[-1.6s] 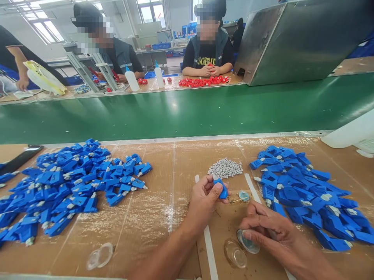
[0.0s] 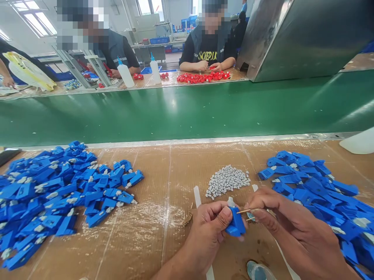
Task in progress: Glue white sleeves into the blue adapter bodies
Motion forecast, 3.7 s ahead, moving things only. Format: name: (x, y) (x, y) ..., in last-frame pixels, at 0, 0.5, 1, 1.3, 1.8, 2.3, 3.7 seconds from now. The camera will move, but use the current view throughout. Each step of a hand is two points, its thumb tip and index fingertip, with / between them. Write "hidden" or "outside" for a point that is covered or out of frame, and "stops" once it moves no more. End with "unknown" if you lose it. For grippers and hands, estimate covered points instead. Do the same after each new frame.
blue adapter body with white tip: (235, 220) (232, 220) (227, 214) (194, 186) (198, 191) (210, 201) (220, 214)
thin wooden glue stick: (245, 211) (255, 243) (265, 276) stops
left hand: (234, 206)/(247, 223) (231, 206)/(242, 214) (227, 202)/(233, 205) (197, 181)/(197, 179) (199, 183)/(203, 182) (208, 188)/(217, 194) (220, 201)/(234, 210)

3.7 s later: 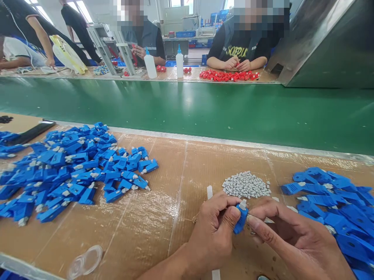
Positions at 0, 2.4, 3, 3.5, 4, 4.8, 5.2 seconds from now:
blue adapter body with white tip: hidden (265, 220) (299, 268) (255, 227) (252, 226) (254, 229) (265, 240)
thin wooden glue stick: outside outside outside outside hidden hidden (298, 260)
left hand: (245, 204)/(255, 217) (270, 218)/(263, 212) outside/(309, 255) (266, 216)/(257, 213) (262, 215)/(254, 215) (263, 220)/(258, 220) (270, 229)/(276, 235)

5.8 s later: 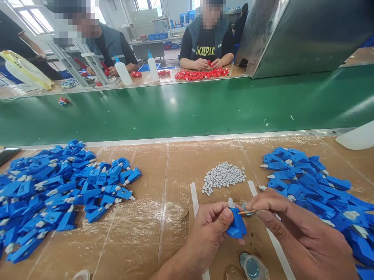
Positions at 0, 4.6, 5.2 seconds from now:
blue adapter body with white tip: (236, 222) (212, 209) (212, 210)
left hand: (235, 209)/(249, 221) (208, 197)/(212, 200) (208, 201)/(211, 204)
right hand: (260, 210)/(252, 215) (216, 201)/(216, 208) unknown

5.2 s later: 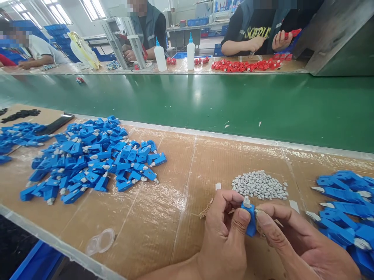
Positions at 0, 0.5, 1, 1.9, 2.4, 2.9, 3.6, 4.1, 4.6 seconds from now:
blue adapter body with white tip: (249, 219) (255, 227) (261, 236) outside hidden hidden hidden hidden hidden
blue adapter body with white tip: hidden hidden hidden hidden hidden (358, 208) outside (261, 228) (258, 227)
small white sleeve: (258, 217) (263, 222) (267, 229) hidden hidden hidden hidden hidden hidden
left hand: (248, 208)/(244, 211) (254, 214)/(251, 215) (261, 224)/(265, 226) outside (121, 143)/(126, 143) (243, 274)/(263, 271) outside (273, 217)/(274, 220) (267, 217)/(266, 219)

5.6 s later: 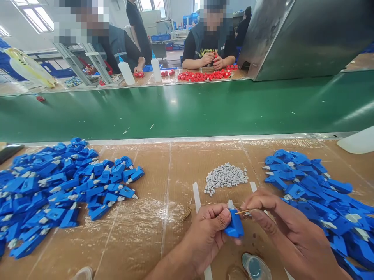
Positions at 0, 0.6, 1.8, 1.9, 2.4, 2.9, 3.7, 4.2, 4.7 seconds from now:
blue adapter body with white tip: (234, 222) (235, 225) (216, 203) (216, 204) (217, 205) (223, 214) (224, 216) (228, 226) (229, 229)
thin wooden glue stick: (244, 212) (246, 215) hidden hidden (257, 266) stops
small white sleeve: hidden hidden hidden hidden (251, 184) (244, 207) (230, 209) (236, 218) (236, 219)
left hand: (237, 210)/(238, 226) (237, 212)/(239, 226) (213, 192)/(221, 199) (214, 192)/(221, 200) (215, 193)/(222, 201) (220, 200)/(229, 210) (224, 206)/(232, 215) (229, 213)/(241, 223) (229, 214)/(236, 228)
right hand: (254, 208)/(245, 216) (253, 217)/(245, 220) (254, 176)/(252, 184) (252, 177)/(250, 184) (250, 182)/(254, 193) (240, 203)/(243, 210) (227, 206)/(231, 220) (235, 215)/(223, 207) (233, 217)/(237, 219)

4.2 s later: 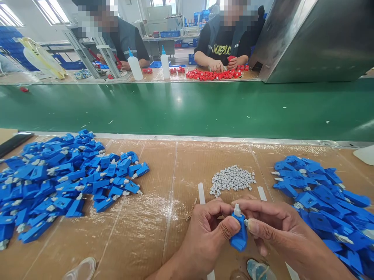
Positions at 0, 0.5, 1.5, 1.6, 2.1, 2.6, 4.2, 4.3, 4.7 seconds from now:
blue adapter body with white tip: (238, 230) (239, 233) (239, 238) (240, 238) hidden hidden hidden hidden hidden
blue adapter body with white tip: hidden hidden hidden hidden (291, 182) (293, 181) hidden hidden (244, 222)
thin wooden glue stick: (263, 273) (263, 273) (263, 273) (263, 273) (263, 273) (263, 273) hidden hidden (276, 237)
left hand: (242, 217)/(250, 228) (241, 218)/(245, 233) (245, 226)/(238, 240) (245, 226)/(237, 240) (110, 163)/(110, 166) (257, 244)/(248, 217) unknown
right hand: (247, 220)/(231, 210) (244, 221)/(246, 224) (249, 230)/(237, 223) (243, 230)/(230, 225) (291, 184)/(280, 176) (282, 181)/(285, 181) (252, 272)/outside (261, 272)/outside (294, 227)/(281, 237)

